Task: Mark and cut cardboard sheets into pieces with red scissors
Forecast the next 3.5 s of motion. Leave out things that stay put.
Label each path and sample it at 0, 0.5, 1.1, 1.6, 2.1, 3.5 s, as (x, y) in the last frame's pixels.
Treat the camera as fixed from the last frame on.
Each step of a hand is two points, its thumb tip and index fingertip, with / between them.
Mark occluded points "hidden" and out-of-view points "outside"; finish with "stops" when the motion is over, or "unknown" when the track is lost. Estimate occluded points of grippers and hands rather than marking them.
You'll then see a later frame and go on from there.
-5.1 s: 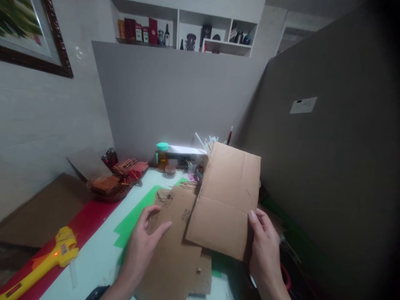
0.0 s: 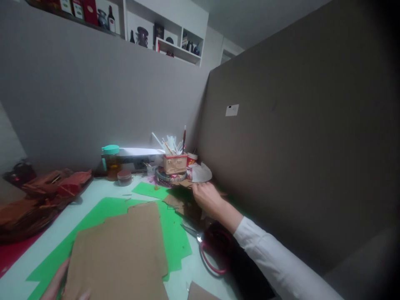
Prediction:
large creased cardboard sheet: hidden hidden (61, 262) (40, 273) (58, 266) (85, 251)
torn-edged cardboard sheet: hidden hidden (107, 274) (98, 280) (109, 284) hidden
small rectangular cardboard piece: (188, 197) (186, 204) (164, 224) (154, 238) (150, 252) (148, 241)
right hand: (194, 198)/(195, 191) (190, 203)/(191, 198) (183, 199)/(176, 200) (167, 214)/(166, 209) (153, 236)/(153, 228) outside/(44, 296)

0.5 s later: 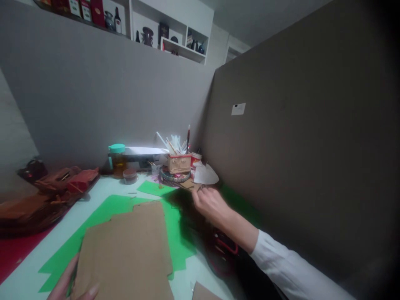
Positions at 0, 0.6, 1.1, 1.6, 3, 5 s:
large creased cardboard sheet: hidden (71, 256) (51, 266) (69, 259) (93, 247) outside
torn-edged cardboard sheet: hidden (113, 270) (105, 275) (115, 280) hidden (119, 249)
small rectangular cardboard piece: (191, 204) (169, 224) (159, 236) (155, 251) (153, 239) (153, 239)
right hand: (195, 203)/(196, 198) (188, 199)/(181, 199) (172, 213)/(170, 208) (158, 235)/(158, 227) outside/(55, 288) outside/(155, 270)

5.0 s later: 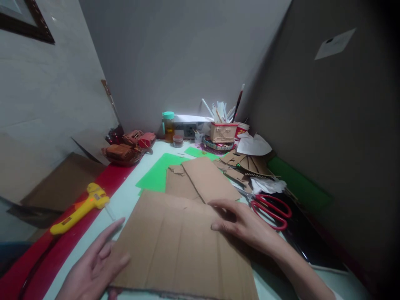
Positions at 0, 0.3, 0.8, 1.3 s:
large creased cardboard sheet: (181, 247) (182, 246) (177, 257) (172, 250)
left hand: (138, 264)/(122, 219) (135, 258)/(126, 221) (116, 270)/(118, 238) (111, 276)/(120, 247)
right hand: (210, 224)/(208, 204) (209, 221)/(206, 205) (210, 237)/(202, 229) outside/(190, 242)

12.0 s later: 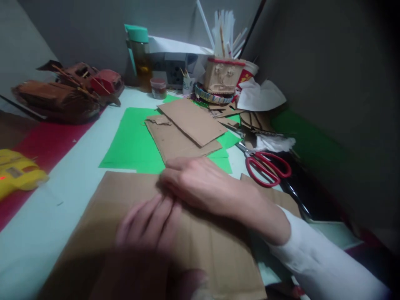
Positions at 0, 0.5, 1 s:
left hand: (198, 269)/(183, 205) (190, 275)/(182, 203) (184, 270)/(183, 204)
right hand: (172, 185)/(175, 190) (240, 214)/(231, 212) (253, 268)/(243, 252)

